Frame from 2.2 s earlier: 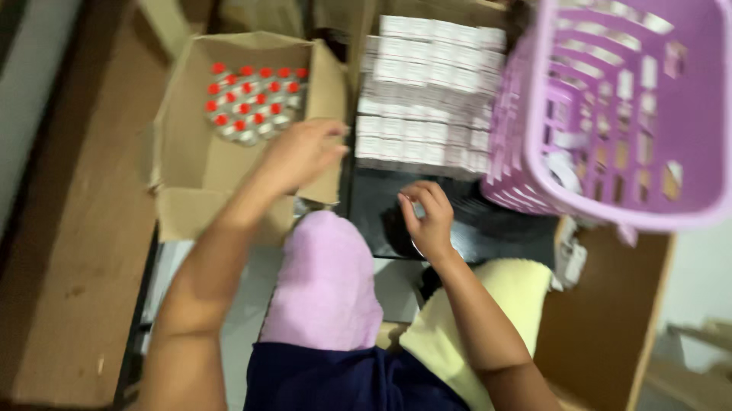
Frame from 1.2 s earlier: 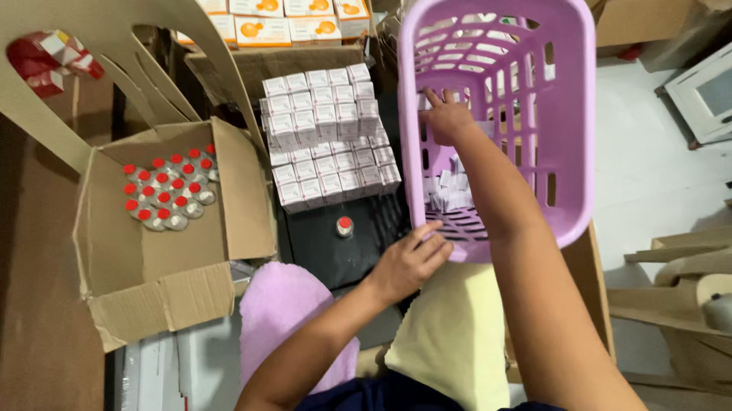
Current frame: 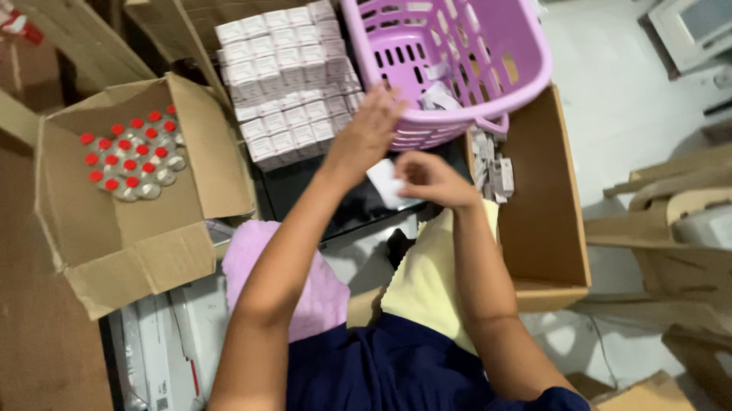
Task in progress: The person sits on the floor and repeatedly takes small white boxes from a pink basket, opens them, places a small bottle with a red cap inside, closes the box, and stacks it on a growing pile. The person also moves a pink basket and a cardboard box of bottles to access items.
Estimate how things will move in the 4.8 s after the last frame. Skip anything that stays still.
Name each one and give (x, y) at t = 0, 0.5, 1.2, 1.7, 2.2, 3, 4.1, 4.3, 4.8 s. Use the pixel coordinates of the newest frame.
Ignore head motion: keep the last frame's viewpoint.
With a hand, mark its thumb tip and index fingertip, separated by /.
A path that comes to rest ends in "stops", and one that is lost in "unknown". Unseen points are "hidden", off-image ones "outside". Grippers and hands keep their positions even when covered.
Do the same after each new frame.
small white carton: hidden hidden (471, 209) (473, 196) (538, 158) (360, 183) (343, 169) (344, 171) (332, 168)
folded paper leaflet: (387, 183) (395, 172) stops
left hand: (391, 136)/(400, 101) (395, 186)/(398, 175) (502, 173)/(507, 164) (507, 165)/(511, 151) (525, 191)/(537, 143) (360, 203)/(348, 166) (350, 190)/(345, 157) (334, 173)/(349, 159) (309, 159)/(343, 160)
right hand: (400, 191)/(402, 175) (416, 184)/(412, 171) (459, 229)/(459, 223) (461, 206)/(458, 202) (564, 168)/(560, 166) (378, 195)/(370, 160) (363, 173)/(359, 151) (362, 176)/(358, 148) (343, 194)/(345, 168)

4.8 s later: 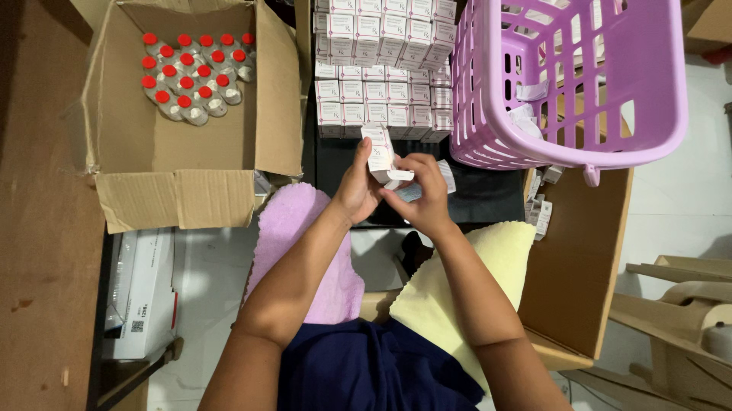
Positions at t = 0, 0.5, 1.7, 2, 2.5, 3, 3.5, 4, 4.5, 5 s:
small white carton: (383, 158) (397, 159) (404, 179) (401, 179) (394, 179) (389, 179) (402, 195) (356, 151) stops
small red-capped bottle: (382, 173) (382, 173) (382, 173) (382, 173) (382, 173) (382, 173) (382, 173) (382, 173) (382, 173) (405, 171)
folded paper leaflet: (445, 177) (445, 177) (445, 177) (445, 177) (445, 177) (445, 177) (445, 177) (439, 172) (417, 164) (415, 155)
left hand: (361, 140)/(393, 152) (394, 165)/(374, 124) (407, 194)/(401, 160) (405, 190)/(397, 156) (401, 190)/(393, 155) (398, 184)/(386, 150) (395, 221)/(410, 171) (359, 174)/(344, 144) (381, 177)/(373, 155) (388, 175)/(403, 167)
right hand: (386, 188)/(400, 163) (425, 173)/(421, 154) (435, 163)/(435, 161) (428, 168)/(428, 165) (416, 180)/(417, 172) (411, 182)/(407, 169) (409, 169)/(407, 162) (432, 189)/(439, 166) (419, 178)/(421, 164) (425, 168)/(419, 157)

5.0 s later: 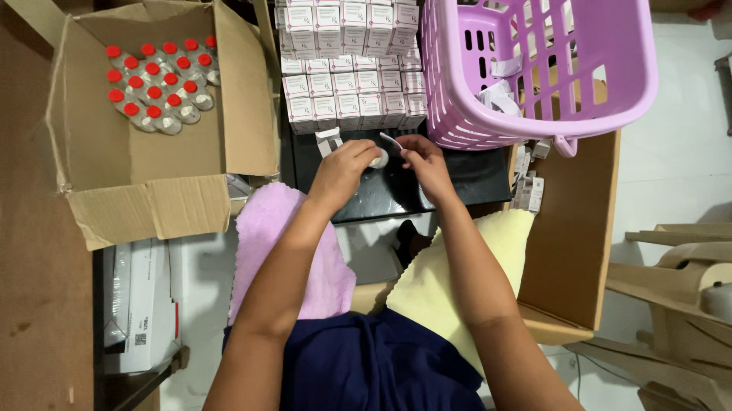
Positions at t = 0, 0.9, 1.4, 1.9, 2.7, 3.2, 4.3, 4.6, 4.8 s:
small white carton: (328, 143) (328, 143) (328, 143) (328, 143) (353, 147) (348, 147) (353, 151) (354, 151) (359, 151)
small red-capped bottle: (379, 158) (388, 172) (390, 168) (386, 158) (377, 144) (368, 152) (364, 161) stops
left hand: (363, 164)/(378, 154) (381, 179)/(394, 163) (392, 176)/(385, 150) (345, 165)/(319, 139) (350, 161)/(347, 143) (358, 166)/(345, 133) (354, 161)/(351, 140) stops
right hand: (404, 153)/(396, 143) (384, 185)/(386, 163) (386, 177)/(396, 153) (377, 169)/(388, 146) (365, 156)/(378, 130) (361, 167)/(366, 138) (364, 178)/(363, 152) stops

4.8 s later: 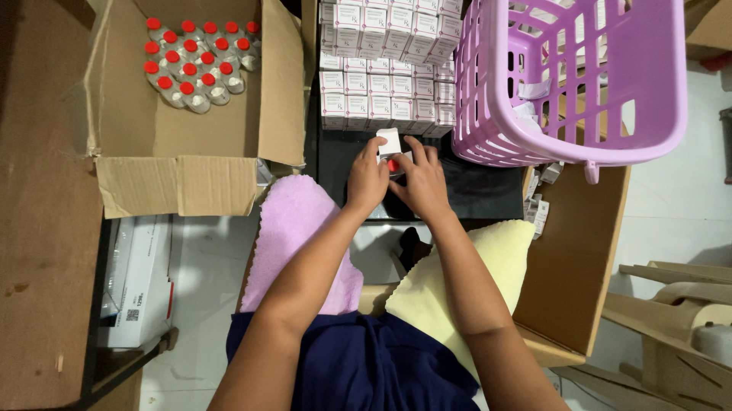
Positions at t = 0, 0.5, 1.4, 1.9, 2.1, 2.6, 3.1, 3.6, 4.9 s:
small white carton: (390, 154) (388, 155) (396, 161) (392, 160) (391, 160) (391, 158) (390, 157) (343, 58) (355, 50)
left hand: (382, 162)/(382, 141) (384, 185)/(388, 141) (392, 165)/(400, 146) (391, 169)/(400, 145) (390, 170)/(400, 146) (391, 169)/(401, 146) (387, 179)/(396, 155) (339, 73)/(342, 47) (351, 75)/(339, 27)
right hand: (390, 181)/(394, 158) (389, 189)/(385, 165) (402, 162)/(403, 157) (406, 160)/(403, 157) (404, 160)/(404, 157) (400, 166)/(404, 162) (398, 172)/(402, 163) (398, 163)/(400, 147) (387, 169)/(386, 158)

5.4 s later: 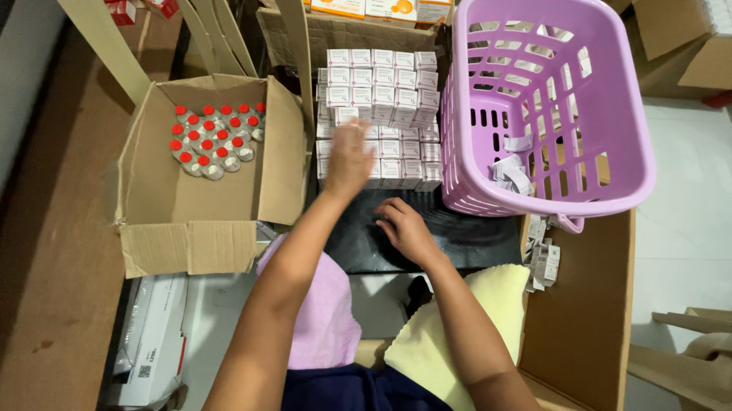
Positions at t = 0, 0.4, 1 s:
left hand: (374, 146)/(368, 124) (406, 138)/(414, 126) (407, 153)/(414, 140)

